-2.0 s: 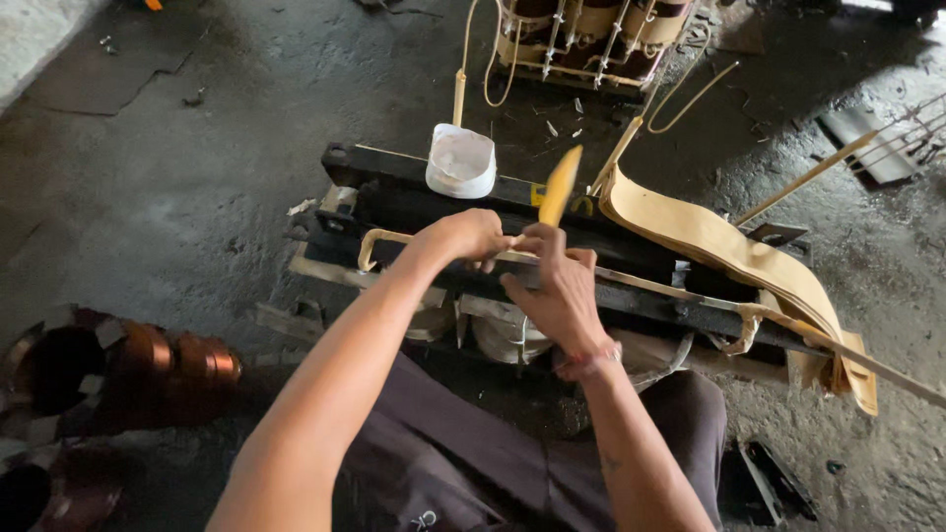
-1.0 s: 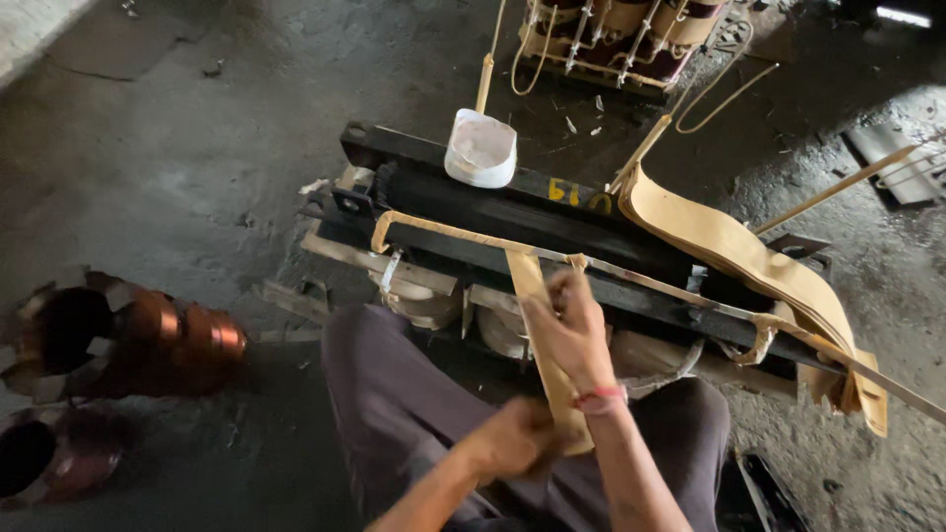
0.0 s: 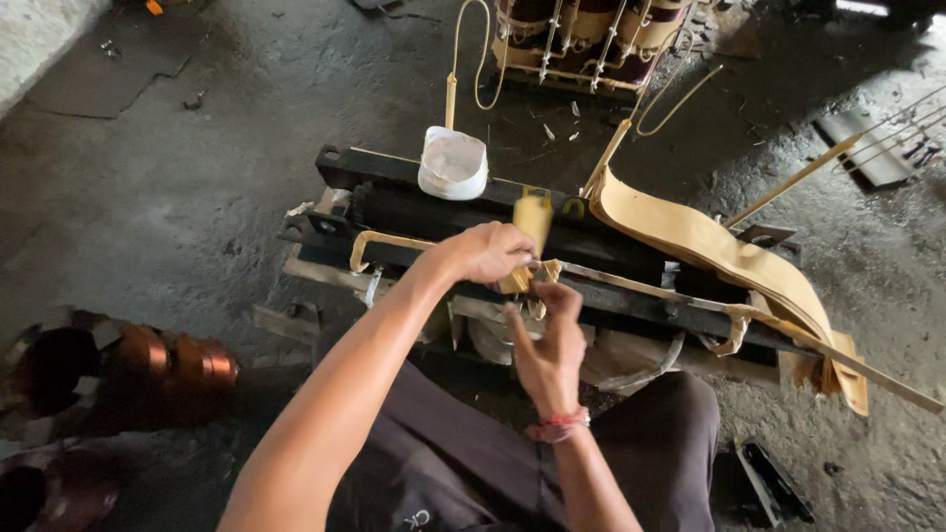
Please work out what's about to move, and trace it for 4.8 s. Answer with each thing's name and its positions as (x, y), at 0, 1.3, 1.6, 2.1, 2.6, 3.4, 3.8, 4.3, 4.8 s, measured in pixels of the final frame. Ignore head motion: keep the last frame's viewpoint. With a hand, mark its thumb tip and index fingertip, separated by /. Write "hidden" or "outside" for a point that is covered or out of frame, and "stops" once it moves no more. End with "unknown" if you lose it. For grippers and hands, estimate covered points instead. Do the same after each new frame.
tan crepe paper strip: (531, 229) (554, 229) (535, 257) (511, 280) (553, 322) (522, 274) (518, 255) (523, 276) (552, 272)
left hand: (527, 258)/(532, 259) (484, 265)/(483, 261) (514, 271)/(511, 266) (500, 299)/(506, 298) (505, 313)/(509, 304) (527, 263)/(538, 264) (505, 288)/(501, 267) (536, 286)/(523, 296) (507, 261)/(527, 246)
right hand: (514, 303)/(546, 285) (506, 293)/(524, 232) (521, 286)/(538, 223) (518, 294)/(543, 265) (559, 290)/(565, 282) (505, 295)/(542, 280) (527, 285)/(538, 283) (533, 312)/(548, 278) (561, 290)/(568, 274)

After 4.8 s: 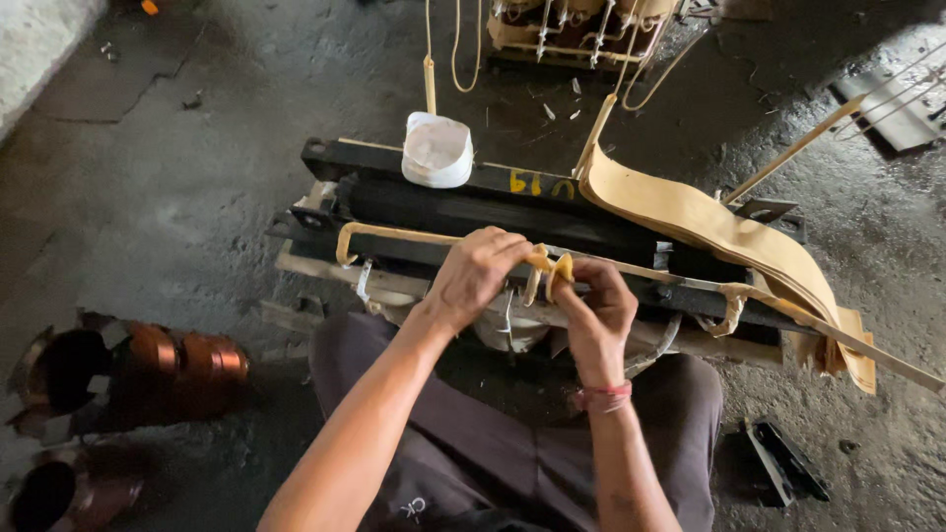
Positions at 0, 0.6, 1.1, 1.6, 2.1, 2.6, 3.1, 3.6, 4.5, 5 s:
tan crepe paper strip: (553, 266) (565, 227) (558, 269) (563, 278) (563, 232) (557, 226) (574, 229) (536, 219) (546, 258) (545, 257)
left hand: (507, 256)/(526, 240) (539, 243)/(536, 237) (519, 256)/(537, 268) (537, 249)/(552, 254) (569, 247)/(550, 247) (565, 233)/(550, 238) (542, 228)/(543, 211) (534, 264)/(547, 244) (541, 246)/(532, 252) (529, 271)/(535, 261)
right hand: (563, 283)/(570, 268) (562, 292)/(585, 277) (548, 287)/(578, 264) (558, 287)/(575, 285) (573, 236)/(590, 230) (564, 250)/(584, 241) (557, 243)/(581, 215) (539, 231)/(537, 194) (542, 266)/(534, 264) (565, 263)/(530, 288)

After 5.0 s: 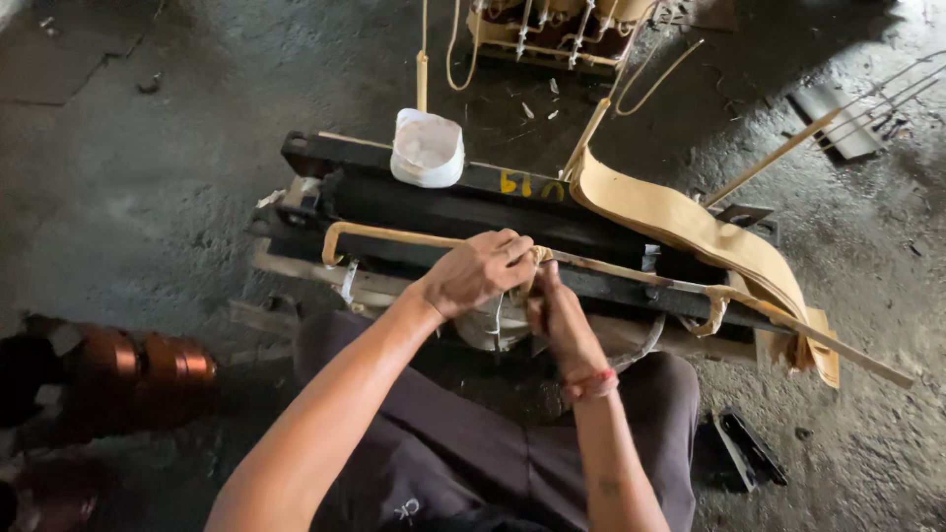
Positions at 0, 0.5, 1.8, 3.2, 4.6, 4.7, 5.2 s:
tan crepe paper strip: (538, 259) (543, 259) (539, 253) (531, 248) (530, 247) (529, 246) (520, 252)
left hand: (524, 272)/(530, 263) (523, 275)/(530, 270) (516, 252)/(531, 249) (533, 250)/(534, 241) (523, 245)/(525, 243) (528, 242)/(525, 247) (514, 228)/(517, 230)
right hand: (557, 264)/(520, 288) (549, 302)/(565, 289) (552, 268)/(557, 241) (476, 162)/(483, 127) (533, 245)/(539, 245) (534, 239)/(542, 239) (508, 297)/(529, 250)

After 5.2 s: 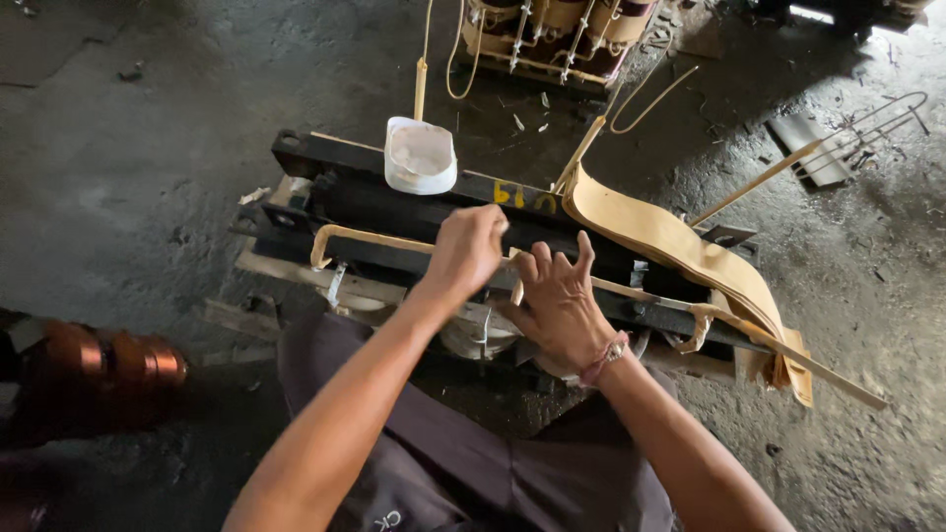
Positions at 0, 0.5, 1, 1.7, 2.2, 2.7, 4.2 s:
tan crepe paper strip: (513, 259) (533, 266) (518, 260) stops
tan crepe paper strip: (695, 245) (695, 245) (695, 245) (695, 245) (677, 240) (687, 247) (666, 354)
left hand: (506, 234)/(509, 236) (532, 265)/(520, 265) (519, 223)/(478, 256) (523, 207)/(490, 233) (528, 213)/(494, 237) (528, 212)/(508, 213) (655, 350)/(672, 290)
right hand: (497, 303)/(521, 257) (567, 271)/(601, 241) (555, 220)/(586, 207) (543, 204)/(568, 187) (565, 195)/(571, 200) (615, 196)/(621, 200) (686, 312)/(740, 281)

